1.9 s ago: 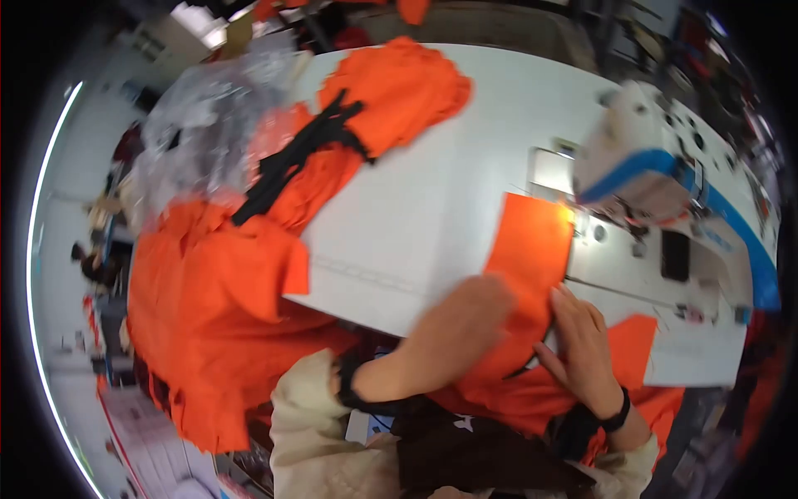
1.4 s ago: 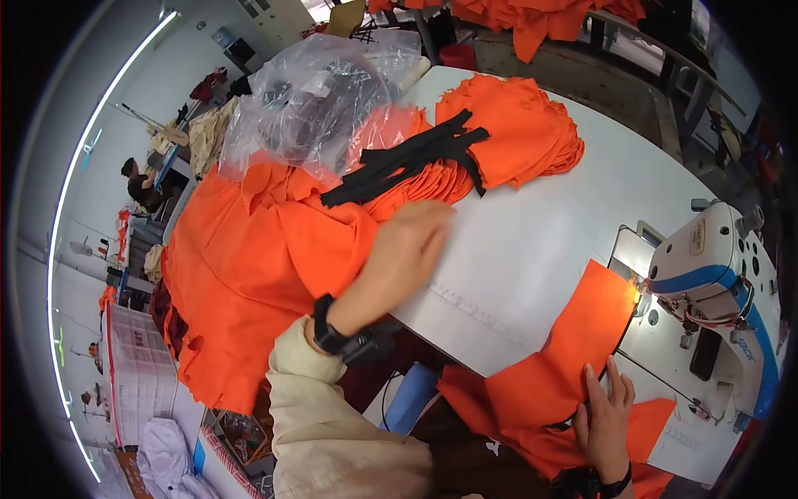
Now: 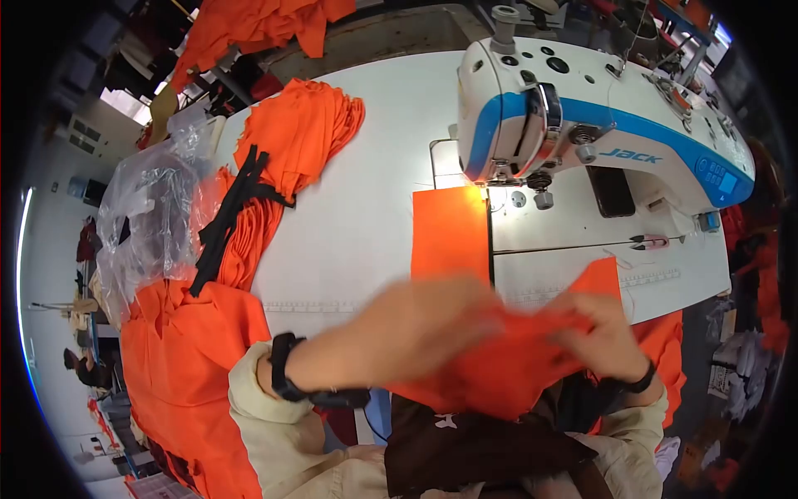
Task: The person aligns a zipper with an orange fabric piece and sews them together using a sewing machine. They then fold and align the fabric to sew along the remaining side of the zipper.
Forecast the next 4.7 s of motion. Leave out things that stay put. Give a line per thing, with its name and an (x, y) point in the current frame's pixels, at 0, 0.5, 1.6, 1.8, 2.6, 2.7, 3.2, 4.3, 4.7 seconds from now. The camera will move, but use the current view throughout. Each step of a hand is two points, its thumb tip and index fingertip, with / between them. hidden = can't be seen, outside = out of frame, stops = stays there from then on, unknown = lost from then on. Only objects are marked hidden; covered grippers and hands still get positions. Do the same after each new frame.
orange fabric panel with black zipper: (451, 268) (460, 308) (458, 309) (459, 309) (462, 299) (467, 294) (470, 299) (507, 315) (492, 308)
rounded orange fabric piece: (524, 347) (556, 253) (523, 281) (522, 281) (518, 286) (519, 280) (522, 292) (527, 301) (525, 301)
left hand: (481, 332)/(483, 316) (476, 212)/(462, 202) (459, 242)/(448, 233) (458, 237)/(451, 223) (469, 245)/(468, 223) (472, 247)/(472, 229) (480, 241)/(484, 225) (466, 286)/(474, 288) (463, 274)/(470, 271)
right hand: (543, 339)/(539, 325) (533, 292)/(536, 244) (497, 351)/(489, 317) (499, 351)/(489, 317) (494, 250)/(498, 236) (498, 243)/(498, 232) (491, 258)/(490, 244) (519, 281)/(502, 260) (505, 269)/(496, 253)

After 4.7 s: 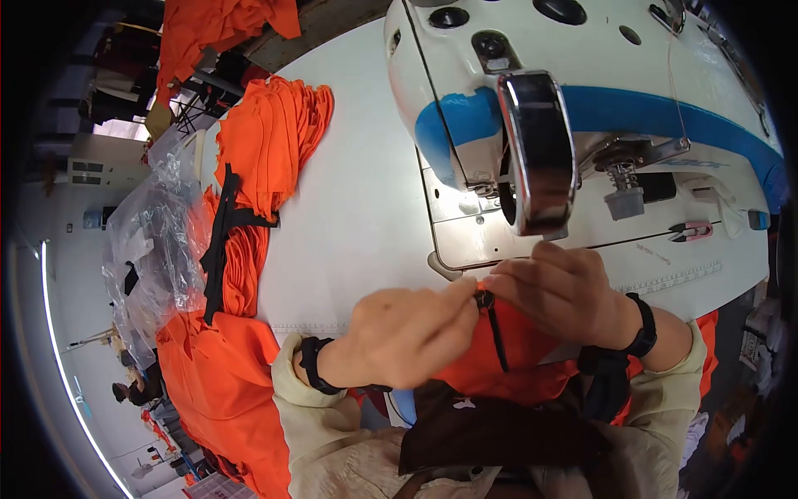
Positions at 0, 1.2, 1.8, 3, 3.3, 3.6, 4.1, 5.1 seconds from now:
orange fabric panel with black zipper: (481, 358) (459, 342) (458, 343) (466, 342) stops
rounded orange fabric piece: (526, 342) (521, 327) (518, 328) (525, 332) (525, 336) stops
left hand: (451, 310)/(458, 310) (472, 289)/(472, 275) (468, 283)/(475, 266) (475, 289)/(478, 284) (474, 295)/(479, 285) (477, 298)/(480, 290) (469, 291)/(471, 271) (468, 288)/(475, 277)
right hand: (507, 293)/(492, 281) (488, 292)/(490, 275) (486, 294)/(488, 277) (489, 300)/(483, 263) (489, 300)/(489, 272) (491, 303)/(490, 278) (491, 297)/(495, 280) (492, 296)/(493, 265)

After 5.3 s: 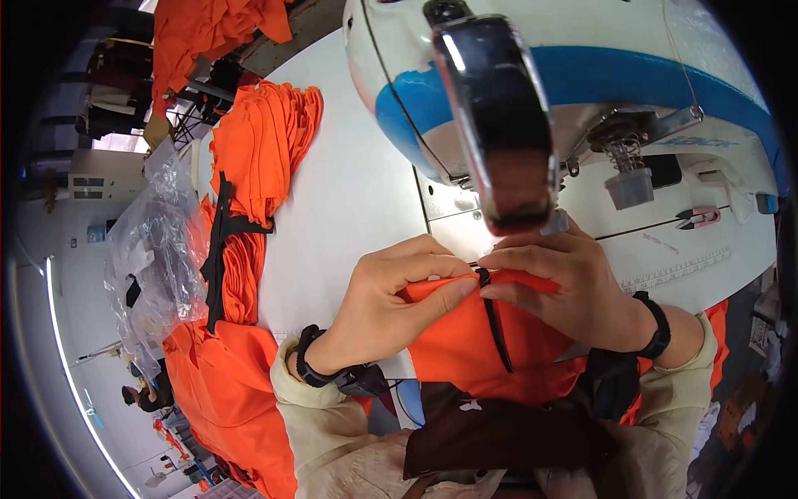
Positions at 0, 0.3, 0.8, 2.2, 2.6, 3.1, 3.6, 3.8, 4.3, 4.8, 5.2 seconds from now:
orange fabric panel with black zipper: (461, 349) (466, 353) (474, 364) (463, 357) (465, 357) (459, 353) (470, 362) (469, 355) (474, 359) (474, 365) (475, 365)
rounded orange fabric piece: (531, 337) (528, 337) (512, 348) (516, 349) (514, 352) (515, 353) (518, 346) (520, 345) (520, 346) (515, 347) (514, 342)
left hand: (464, 288)/(471, 273) (467, 297)/(473, 281) (438, 332)/(454, 306) (452, 324)/(451, 293) (456, 316)/(463, 296) (465, 301)/(469, 272) (470, 318)/(470, 292) (461, 309)/(472, 294) (459, 311)/(472, 300) (457, 317)/(471, 306) (452, 326)/(465, 313)
right hand: (492, 293)/(491, 263) (494, 296)/(493, 272) (524, 316)/(501, 293) (511, 311)/(496, 293) (506, 307)/(494, 295) (512, 309)/(490, 294) (501, 297)/(502, 283) (503, 293)/(505, 284) (500, 300)/(502, 292) (507, 309)/(492, 294) (504, 303)/(495, 298)

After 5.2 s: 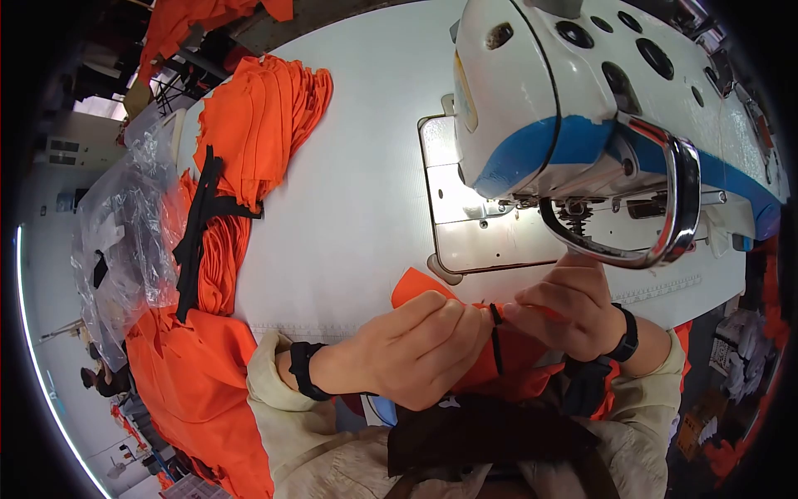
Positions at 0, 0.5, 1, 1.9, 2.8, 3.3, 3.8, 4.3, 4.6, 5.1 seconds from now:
orange fabric panel with black zipper: (484, 368) (483, 370) (461, 343) (462, 328) (470, 351) (468, 345) (468, 341) (472, 337) (473, 333) (472, 324)
rounded orange fabric piece: (521, 347) (517, 351) (529, 329) (535, 313) (537, 316) (535, 309) (528, 312) (533, 306) (535, 301) (538, 289)
left hand: (459, 329)/(478, 318) (462, 331)/(482, 312) (478, 276)/(481, 261) (474, 242)/(461, 248) (477, 310)/(491, 268) (473, 304)/(496, 261) (479, 302)/(495, 254) (483, 293)/(497, 247) unknown
right hand: (510, 311)/(509, 306) (511, 315)/(503, 302) (495, 276)/(502, 261) (494, 245)/(502, 231) (496, 240)/(504, 232) (503, 228)/(512, 208) (511, 258)/(505, 233) (521, 248)/(510, 223) (522, 240)/(510, 215) (517, 227)/(524, 223)

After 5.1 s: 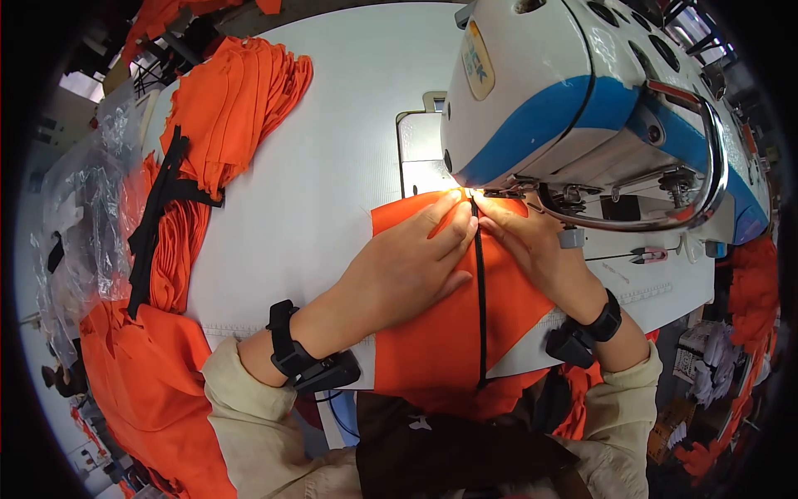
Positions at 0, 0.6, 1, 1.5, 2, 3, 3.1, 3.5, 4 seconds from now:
orange fabric panel with black zipper: (443, 331) (446, 332) (443, 332) (437, 339) (427, 358) (435, 329) (437, 333) (438, 326) (448, 340)
rounded orange fabric piece: (512, 294) (514, 287) (515, 286) (529, 269) (542, 299) (521, 273) (524, 274) (528, 274) (534, 271)
left hand: (459, 273)/(474, 222) (460, 271)/(476, 217) (459, 273)/(475, 219) (403, 351)/(471, 269) (406, 321)/(474, 244) (447, 284)/(477, 243) (443, 281)/(477, 241) (444, 283)/(473, 241) (440, 284)/(474, 256)
right hand: (491, 231)/(498, 228) (492, 225)/(484, 202) (494, 221)/(489, 191) (452, 353)/(485, 316) (479, 353)/(457, 363) (466, 400)/(483, 337) (465, 400)/(483, 338) (464, 399)/(481, 341) (510, 397)/(495, 354)

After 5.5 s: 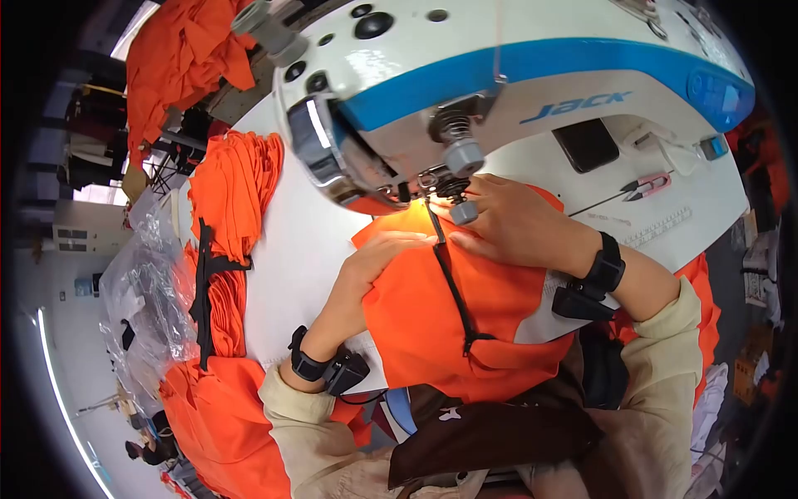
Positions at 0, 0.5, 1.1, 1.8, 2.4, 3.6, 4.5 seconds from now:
orange fabric panel with black zipper: (426, 318) (448, 325) (445, 315) (442, 354) (442, 337) (451, 321) (443, 327)
rounded orange fabric piece: (505, 277) (503, 276) (506, 267) (495, 245) (499, 247) (491, 225) (473, 215)
left hand: (418, 294)/(429, 243) (428, 288)/(448, 255) (423, 272)/(441, 236) (434, 326)/(446, 300) (424, 333)/(451, 282) (431, 300)/(438, 260) (428, 292)/(443, 254)
right hand: (460, 240)/(460, 225) (474, 236)/(446, 204) (488, 233)/(463, 201) (495, 345)/(476, 324) (506, 355)/(484, 329) (495, 304)/(465, 271) (476, 259)/(454, 220)

